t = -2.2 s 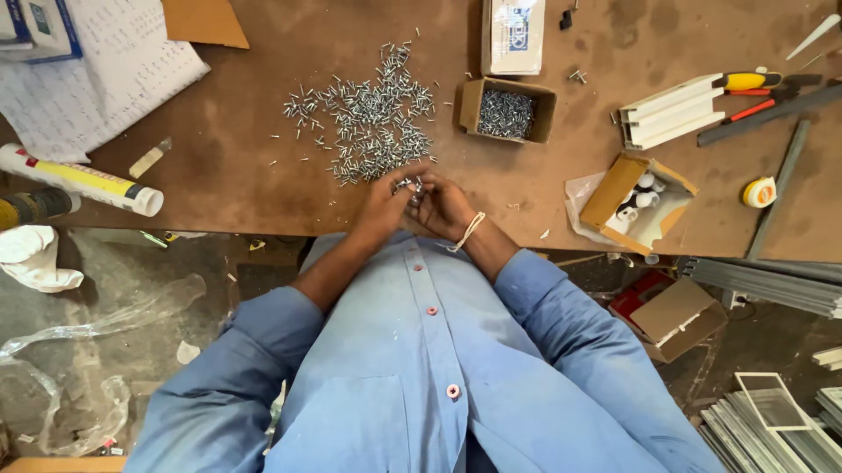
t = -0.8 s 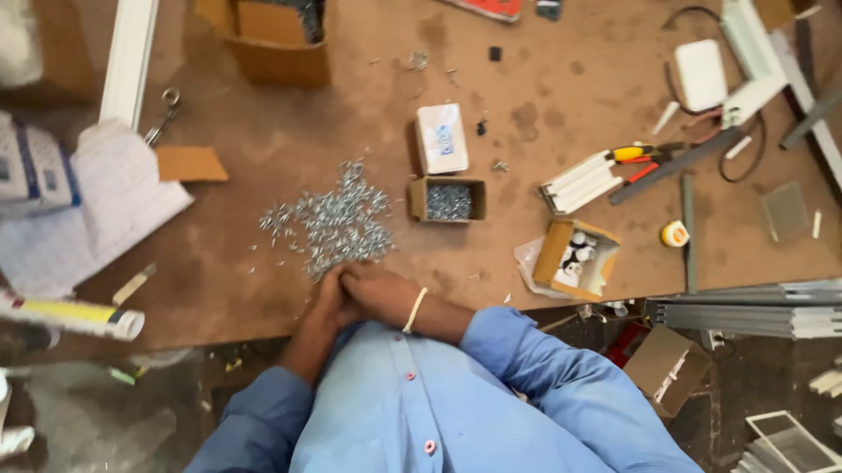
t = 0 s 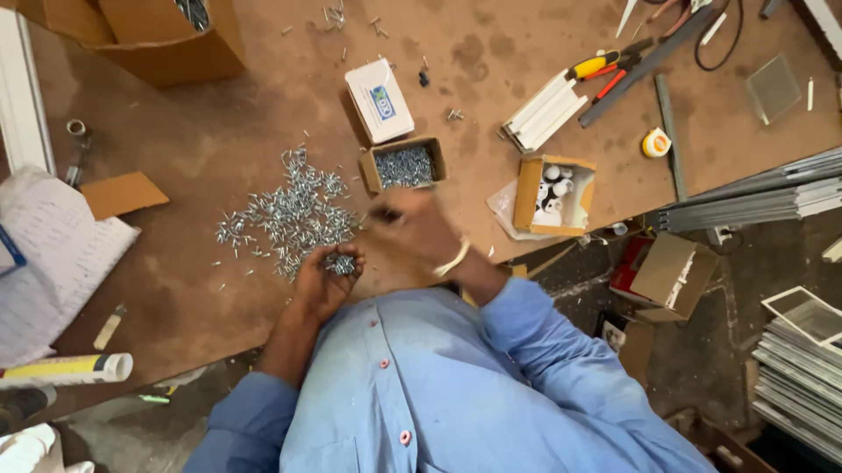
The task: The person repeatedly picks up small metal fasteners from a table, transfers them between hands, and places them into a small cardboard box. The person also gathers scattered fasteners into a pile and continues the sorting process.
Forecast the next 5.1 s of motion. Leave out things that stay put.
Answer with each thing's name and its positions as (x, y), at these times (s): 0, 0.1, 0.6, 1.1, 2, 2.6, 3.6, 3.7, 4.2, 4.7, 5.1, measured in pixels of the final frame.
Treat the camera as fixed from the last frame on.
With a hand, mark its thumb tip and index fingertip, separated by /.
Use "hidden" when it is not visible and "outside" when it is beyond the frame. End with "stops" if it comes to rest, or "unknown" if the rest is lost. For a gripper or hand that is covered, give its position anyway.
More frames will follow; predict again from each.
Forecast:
handful of small silver screws: (341, 263) (342, 264) (339, 275) (381, 276) (379, 282) (391, 282) (368, 291) (363, 291) (354, 289) (377, 269) (397, 250)
left hand: (332, 245)/(347, 249) (334, 246)/(347, 250) (334, 255)/(357, 261) (359, 254)/(387, 257) (371, 261)/(393, 268) (384, 256)/(399, 265) (359, 268)/(377, 265) (353, 268)/(373, 265) (342, 263)/(366, 261) (398, 258)/(401, 240) (381, 262)/(372, 235)
right hand: (370, 224)/(373, 213) (398, 191)/(402, 181) (434, 150)/(435, 144) (385, 245)/(387, 253) (387, 261)/(385, 264) (380, 247)/(386, 264) (423, 179)/(415, 169) (419, 175)/(414, 167) (410, 168)/(410, 160) (383, 238)/(371, 253) (393, 229)/(376, 234)

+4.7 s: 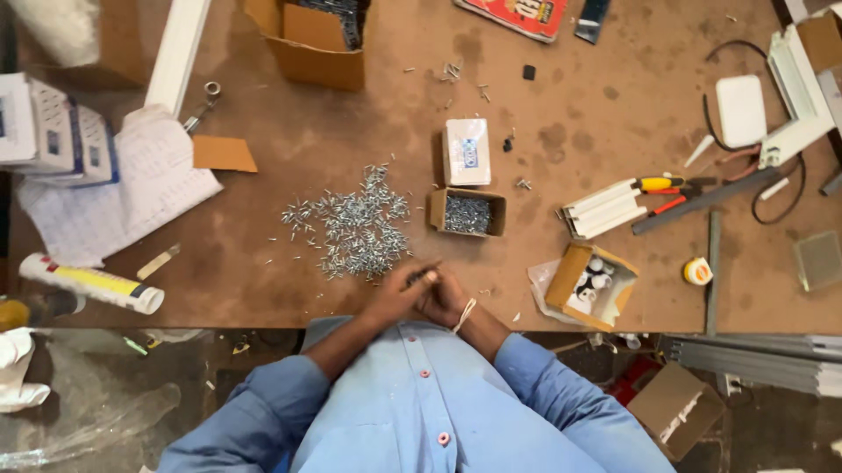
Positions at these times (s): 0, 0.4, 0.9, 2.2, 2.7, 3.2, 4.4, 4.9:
pile of small silver screws: (355, 227) (355, 227) (355, 227) (329, 207) (336, 203) stops
handful of small silver screws: (406, 281) (433, 270) hidden hidden hidden hidden hidden hidden
left hand: (433, 276)/(439, 262) (418, 273)/(419, 247) (372, 281)/(337, 237) (289, 211)/(253, 183) unknown
right hand: (423, 255)/(408, 264) (435, 250)/(419, 248) (493, 209)/(505, 180) (336, 236)/(336, 196) (343, 233)/(342, 198) (357, 246)/(358, 231) (356, 222)/(353, 231) (332, 247)/(333, 243)

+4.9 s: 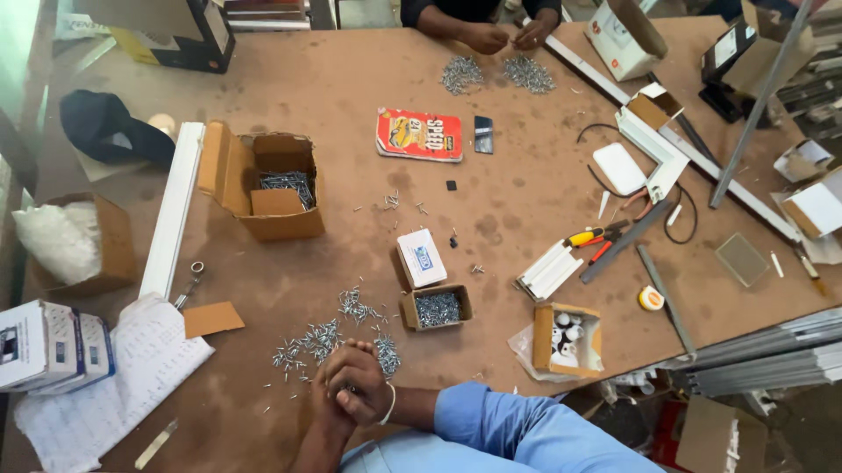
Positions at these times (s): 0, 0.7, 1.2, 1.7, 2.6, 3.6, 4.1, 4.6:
handful of small silver screws: (350, 386) (356, 407) (368, 394) (372, 413) (366, 417) (356, 390) hidden hidden
left hand: (335, 352)/(356, 340) (339, 382)/(357, 367) (367, 366)/(387, 355) (368, 376)/(385, 374) (362, 391)/(374, 391) (342, 359)/(357, 366) (545, 185)/(553, 159) outside
right hand: (337, 396)/(337, 391) (363, 432)/(357, 388) (373, 407)/(371, 385) (377, 416)/(372, 400) (438, 326)/(442, 311) (472, 285)/(477, 272) (769, 247)/(810, 224) unknown

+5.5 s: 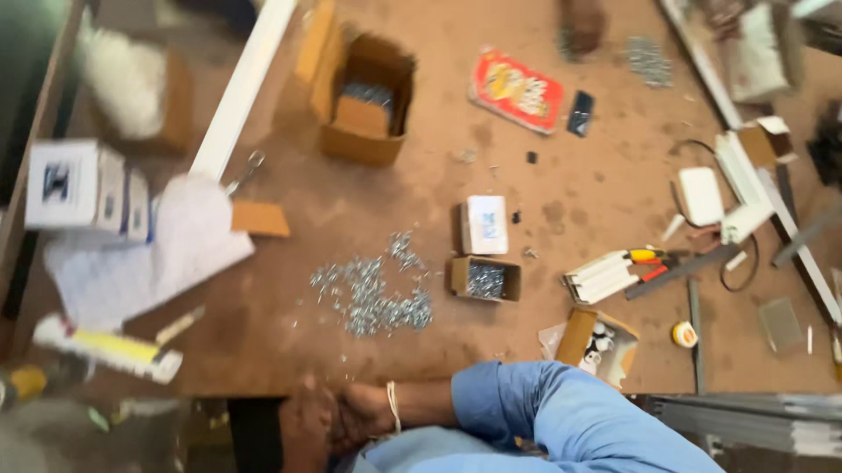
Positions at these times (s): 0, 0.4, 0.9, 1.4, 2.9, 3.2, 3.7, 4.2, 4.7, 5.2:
left hand: (308, 382)/(325, 402) (357, 413)/(355, 413) outside/(369, 470) (263, 403)/(279, 428) (316, 378)/(320, 404) (385, 330)/(385, 358) (429, 343)/(421, 358) (375, 306)/(382, 320) (374, 311)/(387, 321) (371, 298)/(398, 298)
right hand: (309, 395)/(301, 416) (318, 414)/(314, 427) (321, 402)/(317, 424) (388, 368)/(382, 376) (542, 280)/(547, 272) (425, 328)/(409, 333) (406, 326)/(391, 334) (440, 313)/(429, 332) (396, 338)/(384, 318) (419, 328)/(413, 281)

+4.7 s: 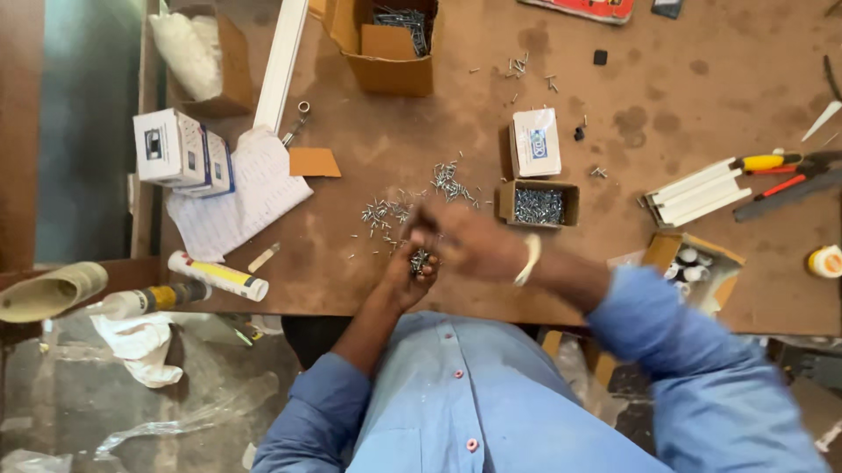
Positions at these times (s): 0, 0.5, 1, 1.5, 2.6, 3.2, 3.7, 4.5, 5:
handful of small silver screws: (420, 260) (425, 241) (436, 241) (428, 260) (451, 257) (432, 261) (440, 264) (434, 243) hidden
left hand: (423, 230)/(436, 239) (415, 215)/(443, 214) (432, 220)/(463, 213) (421, 238)/(443, 233) (445, 230)/(472, 222) (435, 232)/(466, 225) (443, 240)/(462, 242) (431, 221)/(449, 228) (474, 247)/(462, 262)
right hand: (414, 239)/(402, 220) (443, 230)/(432, 180) (442, 256)/(437, 224) (486, 236)/(485, 223) (470, 274)/(463, 233) (445, 270)/(436, 251) (450, 269)/(448, 254) (505, 202)/(506, 199) (445, 235)/(421, 245)

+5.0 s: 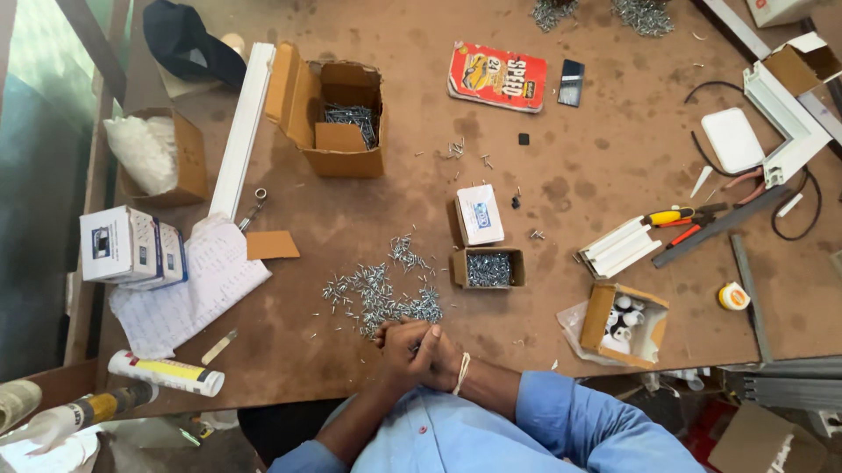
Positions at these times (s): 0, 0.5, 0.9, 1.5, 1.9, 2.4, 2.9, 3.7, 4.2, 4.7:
handful of small silver screws: hidden hidden hidden (424, 342) (428, 344) (434, 346) (439, 322) (393, 355) (398, 384) (390, 381)
left hand: (435, 329)/(425, 345) (444, 327)/(427, 337) (431, 331)/(426, 337) (411, 335)/(424, 301) (486, 295)/(519, 274) (518, 274)/(527, 236) (379, 294)/(422, 278) (378, 322)/(404, 314) (388, 349)/(420, 339) (385, 347)/(418, 337)
right hand: (406, 317)/(384, 330) (407, 329)/(386, 336) (416, 324)/(397, 334) (418, 319)/(400, 323) (430, 320)/(406, 326) (430, 324)/(415, 325) (472, 311)/(423, 320) (426, 340)/(409, 345) (405, 386)/(402, 370) (393, 403)/(388, 390)

